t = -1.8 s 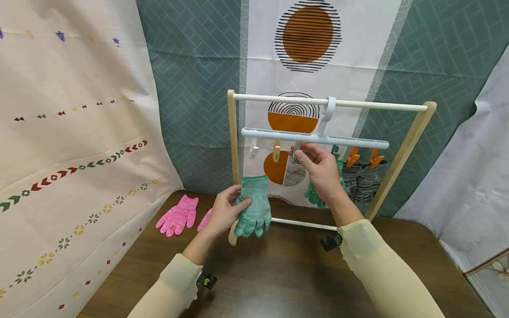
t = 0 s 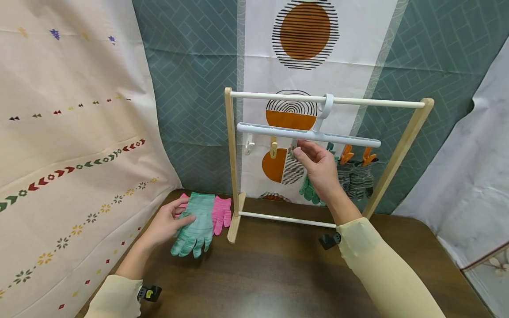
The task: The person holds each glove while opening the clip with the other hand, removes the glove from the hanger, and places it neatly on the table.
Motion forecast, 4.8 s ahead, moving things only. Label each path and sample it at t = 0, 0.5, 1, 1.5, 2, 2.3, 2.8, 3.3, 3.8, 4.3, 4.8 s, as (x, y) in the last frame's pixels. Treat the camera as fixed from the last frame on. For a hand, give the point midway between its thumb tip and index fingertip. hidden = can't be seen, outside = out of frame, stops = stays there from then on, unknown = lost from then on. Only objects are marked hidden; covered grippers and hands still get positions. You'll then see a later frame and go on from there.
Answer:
green knit glove: (196, 224) (185, 230) (178, 233) (164, 242) (158, 249) (156, 252) stops
left hand: (190, 208) (181, 212) (174, 215) (163, 223) (156, 231) (153, 234) (151, 236) (149, 235) (157, 222) (175, 210) (195, 203)
right hand: (294, 146) (294, 149) (300, 160) (311, 176) (318, 187) (323, 191) (328, 197) (333, 197) (340, 194) (343, 191) (345, 185)

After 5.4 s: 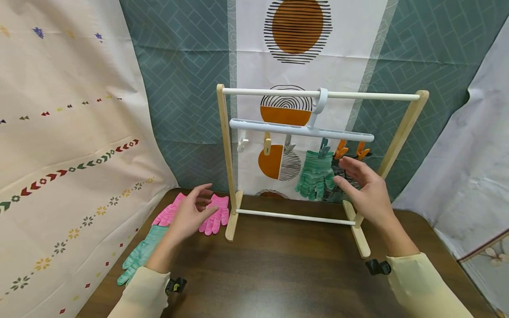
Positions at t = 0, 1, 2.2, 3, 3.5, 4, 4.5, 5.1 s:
green knit glove: (317, 175) (317, 175) (304, 176) (305, 185) (307, 187) (309, 188) (313, 190) (314, 193)
light blue clip hanger: (305, 131) (305, 131) (299, 131) (299, 132) (303, 134) (310, 135) (314, 136) (321, 135)
left hand: (212, 196) (260, 188) (296, 169) (299, 176) (304, 176) (308, 176) (312, 179) (308, 181)
right hand: (338, 169) (324, 154) (318, 149) (319, 146) (319, 147) (322, 148) (327, 146) (334, 145)

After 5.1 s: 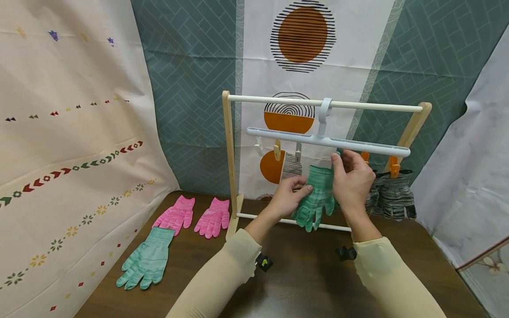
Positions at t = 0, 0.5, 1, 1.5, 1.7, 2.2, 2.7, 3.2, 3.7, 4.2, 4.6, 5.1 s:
green knit glove: (317, 197) (308, 201) (297, 203) (288, 205) (287, 205) (280, 207) (270, 211) (262, 211) (254, 213) (247, 215) (238, 222) (225, 236)
left hand: (310, 185) (302, 189) (290, 192) (283, 193) (280, 193) (273, 194) (262, 197) (253, 198) (245, 200) (238, 202) (231, 208) (217, 219)
right hand: (336, 151) (341, 151) (338, 152) (337, 153) (337, 153) (337, 153) (337, 155) (338, 158) (335, 166) (329, 180) (325, 190) (326, 198)

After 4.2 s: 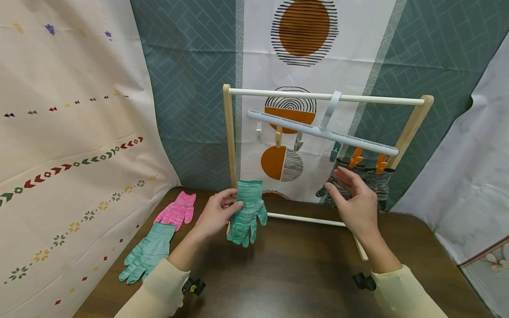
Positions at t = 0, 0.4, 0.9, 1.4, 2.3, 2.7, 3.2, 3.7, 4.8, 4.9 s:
green knit glove: (247, 212) (242, 216) (240, 223) (229, 236) (212, 248) stops
left hand: (239, 198) (231, 204) (218, 215) (210, 226) (196, 238) (193, 239) (190, 239) (190, 233) (219, 213) (223, 213)
right hand: (331, 177) (326, 186) (327, 195) (329, 202) (333, 205) (339, 204) (346, 200) (352, 198) (367, 180) (367, 177)

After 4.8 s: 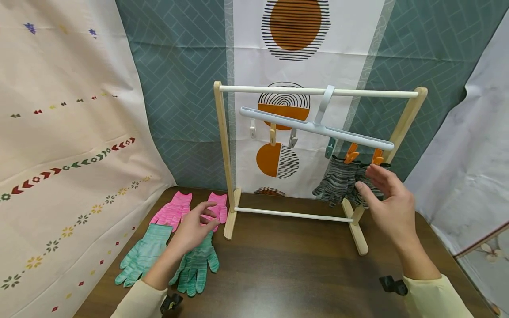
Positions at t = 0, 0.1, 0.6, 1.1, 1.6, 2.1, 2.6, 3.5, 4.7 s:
gray striped knit glove: (336, 181) (336, 181) (336, 181) (336, 181) (336, 181) (336, 181) (324, 188) (325, 194) (319, 199)
left hand: (215, 213) (219, 212) (243, 204) (266, 198) (281, 193) (295, 184) (310, 179) (319, 183) (313, 188)
right hand: (362, 175) (362, 173) (359, 159) (353, 153) (346, 153) stops

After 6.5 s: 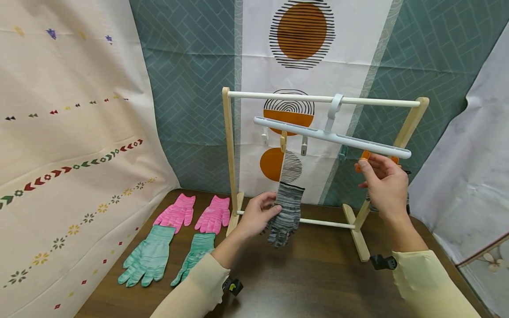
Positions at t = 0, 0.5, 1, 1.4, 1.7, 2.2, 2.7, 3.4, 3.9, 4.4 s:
gray striped knit glove: (285, 214) (272, 219) (263, 226) (258, 232) (255, 235) (252, 240) (249, 252) (246, 259) (246, 262) (246, 264)
left hand: (278, 203) (265, 205) (257, 212) (252, 216) (249, 219) (246, 224) (243, 234) (240, 243) (238, 246) (235, 245)
right hand: (361, 158) (361, 158) (364, 158) (365, 160) (368, 162) (364, 169) (362, 181) (357, 197) (360, 203) (364, 205)

